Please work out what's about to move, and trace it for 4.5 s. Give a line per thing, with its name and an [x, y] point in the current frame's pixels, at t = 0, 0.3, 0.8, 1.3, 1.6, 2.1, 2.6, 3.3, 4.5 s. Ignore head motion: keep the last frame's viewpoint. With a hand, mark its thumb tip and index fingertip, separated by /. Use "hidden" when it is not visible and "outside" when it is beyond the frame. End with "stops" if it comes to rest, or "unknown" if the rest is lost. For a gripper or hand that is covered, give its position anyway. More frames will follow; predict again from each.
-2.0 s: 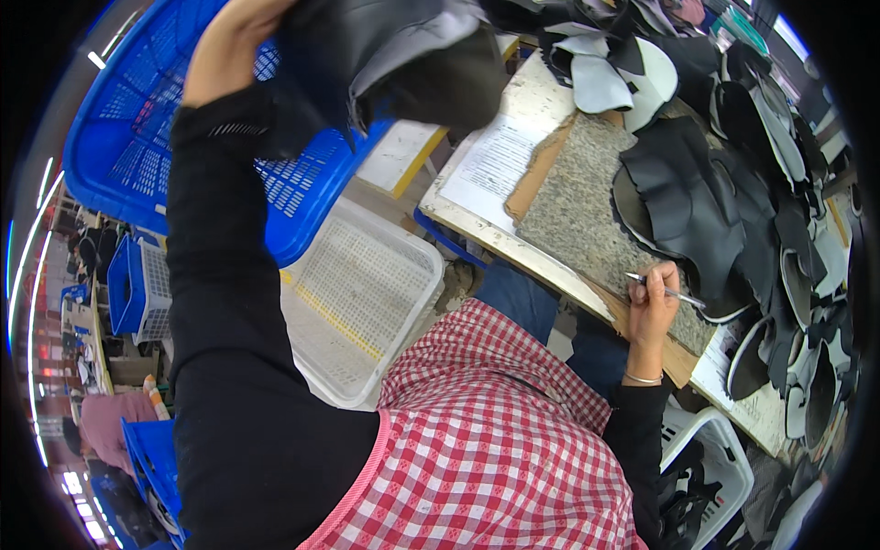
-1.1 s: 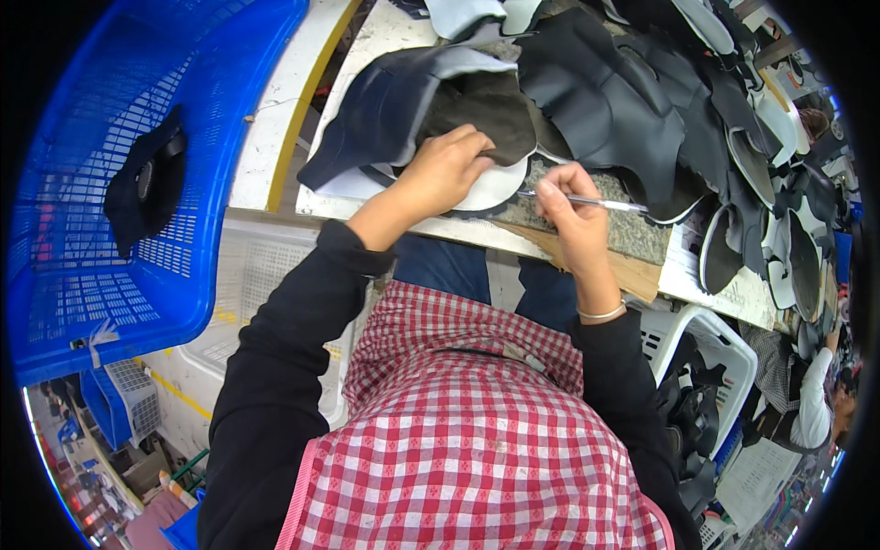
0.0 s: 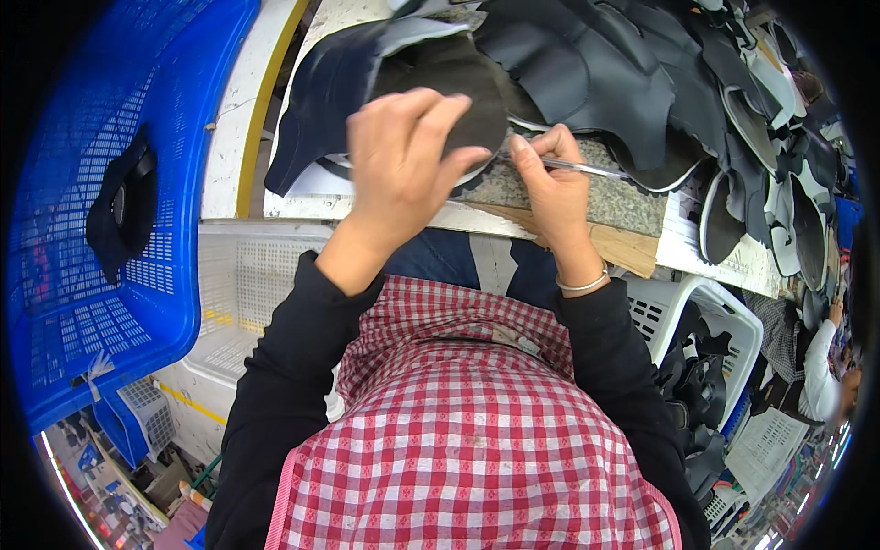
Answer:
black leather shoe upper with olive lining: [399, 89] [377, 90] outside outside outside outside outside outside hidden
black leather shoe upper with olive lining: [124, 206] [124, 206] [124, 206] [128, 202] [155, 132] [385, 116] [298, 290] [402, 88] [414, 91]
silver pen: [571, 166] [556, 174] [556, 174] [562, 179] [570, 187] [553, 251] [491, 334] [558, 169] [526, 164]
left hand: [475, 149]/[464, 98] [282, 70]/[270, 62] outside [130, 213]/[114, 203] [110, 134]/[111, 142] [208, 60]/[230, 60] [145, 124]/[179, 123] [465, 171]/[469, 126] [453, 123]/[452, 103]
right hand: [511, 141]/[528, 158] [500, 154]/[520, 168] [508, 156]/[528, 170] [512, 167]/[532, 178] [512, 162]/[513, 158] [494, 232]/[484, 227] [434, 369]/[411, 302] [527, 131]/[517, 115] [468, 149]/[485, 160]

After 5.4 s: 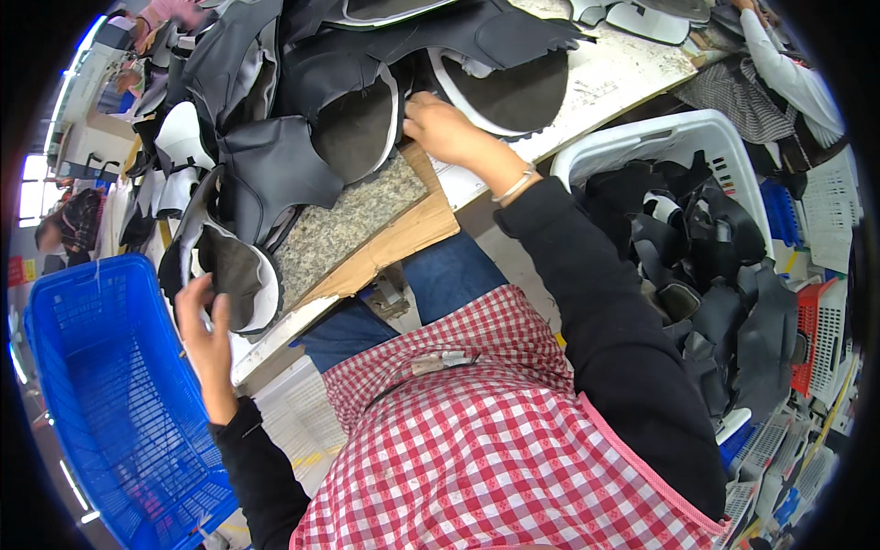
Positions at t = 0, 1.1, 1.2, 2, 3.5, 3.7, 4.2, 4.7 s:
black leather shoe upper with olive lining: [223, 261] [289, 316] [286, 317] [191, 296] [203, 239] [269, 167] [277, 174] [290, 186]
left hand: [219, 295]/[203, 273] [307, 357]/[274, 348] [292, 356]/[260, 352] [224, 343]/[201, 338] [243, 312]/[231, 297] [236, 296]/[241, 284] [261, 275]/[259, 266] [297, 272]/[283, 269]
right hand: [404, 123]/[406, 114] [345, 328]/[330, 283] [345, 327]/[330, 284] [341, 299]/[328, 261] [302, 290]/[222, 252] [341, 226]/[285, 186] [329, 200]/[307, 194] [315, 264]/[310, 260]

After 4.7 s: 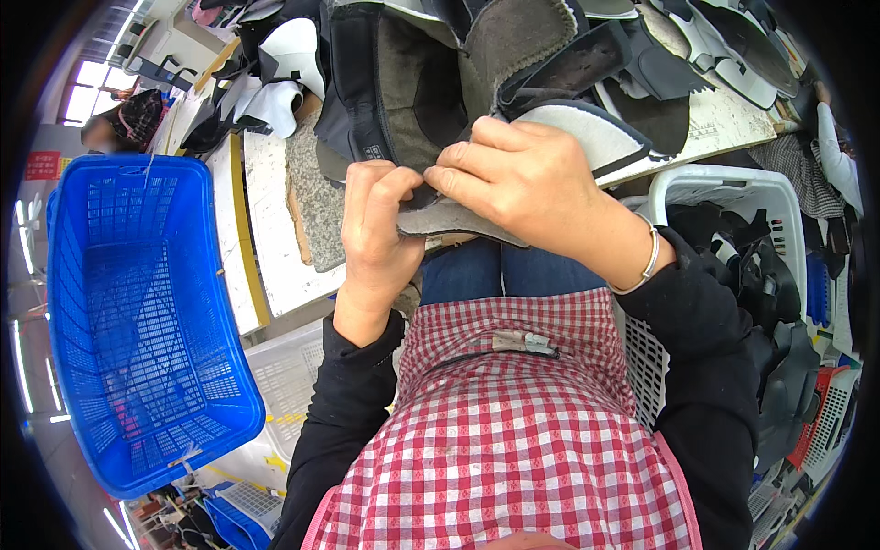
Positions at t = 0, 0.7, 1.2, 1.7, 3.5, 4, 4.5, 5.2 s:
black leather shoe upper with olive lining: [461, 103] [454, 125] [456, 131] [432, 138] [409, 107] [413, 73] [378, 154] [445, 289]
left hand: [419, 201]/[423, 185] [434, 225]/[447, 190] [443, 228]/[455, 204] [407, 232]/[418, 211] [433, 220]/[458, 199] [392, 215]/[423, 173] [377, 208]/[401, 199] [370, 318]/[409, 345]
right hand: [464, 189]/[463, 182] [492, 195]/[474, 177] [505, 185]/[484, 169] [498, 201]/[485, 188] [477, 153]/[455, 140] [463, 126]/[467, 152] [428, 170]/[424, 168] [497, 344]/[502, 338]

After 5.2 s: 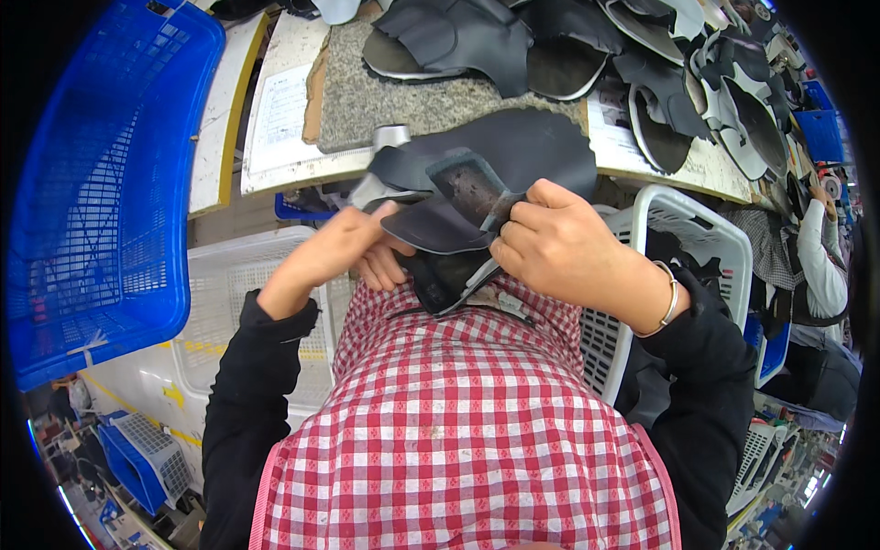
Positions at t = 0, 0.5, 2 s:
black leather shoe upper with olive lining: [474, 192] [476, 213] [484, 214]
left hand: [379, 202]/[397, 253] [448, 262]/[450, 237] [468, 254]/[477, 246]
right hand: [515, 257]/[522, 251] [509, 274]/[512, 273] [489, 256]/[506, 264]

